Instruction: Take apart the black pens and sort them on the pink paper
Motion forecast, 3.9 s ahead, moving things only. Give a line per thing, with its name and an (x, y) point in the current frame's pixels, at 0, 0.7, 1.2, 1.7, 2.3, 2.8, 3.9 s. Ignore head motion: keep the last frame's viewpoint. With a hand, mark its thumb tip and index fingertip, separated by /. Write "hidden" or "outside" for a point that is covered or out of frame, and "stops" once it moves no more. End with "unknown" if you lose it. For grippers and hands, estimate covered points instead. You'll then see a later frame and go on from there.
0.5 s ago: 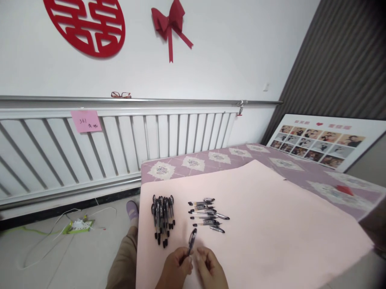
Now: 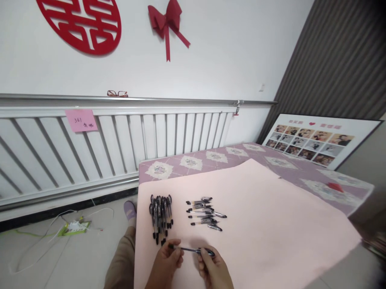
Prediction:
black gel pen with clear barrel: (188, 249) (175, 248) (176, 248) (175, 247) stops
pen cap with black clip: (207, 252) (196, 260) (210, 253) (202, 262) (198, 262) stops
left hand: (182, 250)/(181, 243) (180, 246)/(179, 248) (178, 242)/(176, 245) (178, 243)/(176, 245) (182, 252)/(180, 251) stops
right hand: (202, 246)/(203, 250) (189, 257)/(188, 265) (209, 248)/(207, 242) (192, 254)/(192, 265) (188, 254)/(190, 268) (188, 253)/(188, 266) (187, 252)/(189, 264)

